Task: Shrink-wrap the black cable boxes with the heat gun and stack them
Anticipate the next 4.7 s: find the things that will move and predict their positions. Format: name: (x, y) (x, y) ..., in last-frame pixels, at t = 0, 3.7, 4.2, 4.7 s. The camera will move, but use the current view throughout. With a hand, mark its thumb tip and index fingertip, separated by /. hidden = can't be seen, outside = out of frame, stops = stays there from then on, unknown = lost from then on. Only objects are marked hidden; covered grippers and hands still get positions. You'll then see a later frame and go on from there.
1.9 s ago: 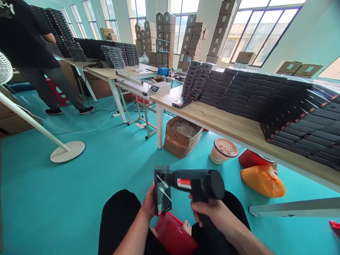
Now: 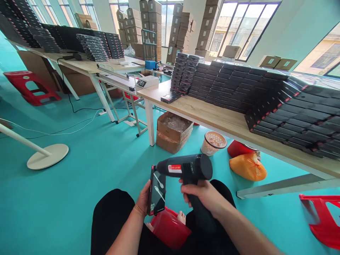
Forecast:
black cable box: (157, 191) (146, 186) (146, 185) (155, 191)
left hand: (153, 181)/(161, 183) (136, 183)/(140, 180) (142, 185)/(143, 178) (153, 189)/(155, 185)

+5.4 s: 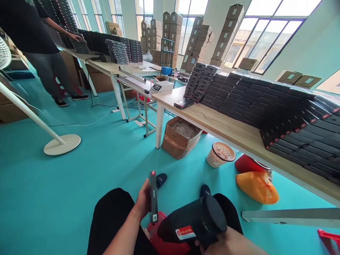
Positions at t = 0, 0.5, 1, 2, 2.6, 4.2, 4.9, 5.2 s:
black heat gun: (195, 222) (218, 201) (198, 199) (202, 185) (190, 181) (197, 191) (209, 204) (208, 202)
black cable box: (154, 197) (159, 198) (159, 197) (158, 197) (158, 197) hidden (150, 187) (150, 187)
left hand: (151, 181)/(155, 186) (158, 184)/(167, 185) (157, 186)/(159, 184) (156, 185)/(161, 188) (154, 183)/(161, 183) unknown
right hand: outside/(201, 242) (213, 209)/(207, 208) (193, 217)/(188, 213) (195, 196)/(192, 196) (189, 212)/(188, 207) (188, 210)/(185, 210) (207, 226)/(201, 225) (205, 227)/(200, 227)

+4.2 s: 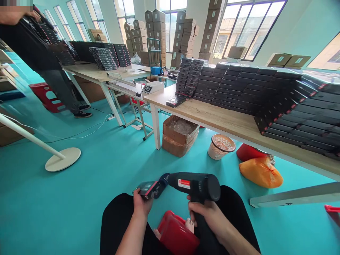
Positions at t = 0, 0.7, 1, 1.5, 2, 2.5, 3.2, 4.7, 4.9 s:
black heat gun: (197, 186) (209, 198) (207, 195) (207, 193) (193, 189) (202, 184) (200, 184) (199, 211) (207, 210)
black cable box: hidden (152, 190) (152, 190) (158, 183) (157, 188) (162, 187) (163, 189) (156, 195) (157, 195)
right hand: (188, 207)/(186, 207) (208, 219)/(203, 219) (206, 221)/(203, 221) (205, 214)/(200, 213) (195, 211)/(192, 206) (201, 201)/(199, 199) (192, 206)/(189, 202) (205, 243)/(202, 238) (211, 245)/(212, 252)

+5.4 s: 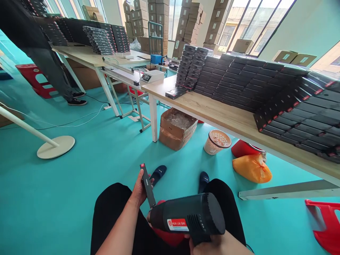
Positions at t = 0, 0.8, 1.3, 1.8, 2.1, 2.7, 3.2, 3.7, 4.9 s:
black heat gun: (192, 217) (197, 180) (198, 175) (188, 179) (200, 177) (195, 177) (198, 173) (190, 197) (190, 178)
black cable box: (148, 186) (153, 188) (156, 179) (152, 179) (156, 176) (154, 178) (155, 182) (152, 183) (145, 181)
left hand: (143, 169)/(147, 173) (152, 176)/(156, 175) (158, 183)/(158, 176) (157, 182)/(157, 177) (157, 179)/(155, 175) (157, 181)/(154, 176) (153, 181)/(154, 176) (147, 177)/(149, 174) (140, 175)/(142, 178)
right hand: (193, 250)/(194, 253) (195, 202)/(194, 199) (196, 196)/(192, 192) (192, 199)/(190, 194) (201, 195)/(196, 193) (189, 201)/(187, 196) (195, 189)/(193, 187) (193, 221)/(189, 218) (188, 199)/(183, 196)

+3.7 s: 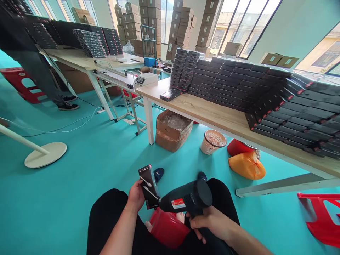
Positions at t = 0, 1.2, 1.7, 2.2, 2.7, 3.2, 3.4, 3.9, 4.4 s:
black heat gun: (188, 198) (187, 179) (187, 193) (188, 185) (189, 177) (173, 180) (176, 179) (187, 176) (179, 177)
black cable box: (149, 187) (143, 185) (145, 183) (155, 190) (152, 183) (146, 184) (145, 184) (151, 181) (151, 200)
left hand: (144, 181)/(146, 178) (137, 179)/(140, 183) (136, 178)/(139, 181) (149, 184)/(152, 181) (151, 185)/(149, 177) (153, 186)/(150, 179) (153, 186)/(150, 178) (151, 184)/(151, 177) (146, 181)/(149, 178)
right hand: (191, 223)/(187, 219) (186, 200)/(181, 198) (183, 215)/(180, 215) unknown

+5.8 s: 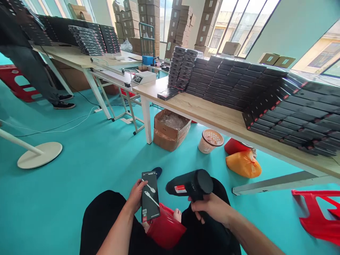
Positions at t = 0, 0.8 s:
black heat gun: (191, 186) (186, 168)
right hand: (191, 212)/(188, 208) (186, 186)/(184, 183)

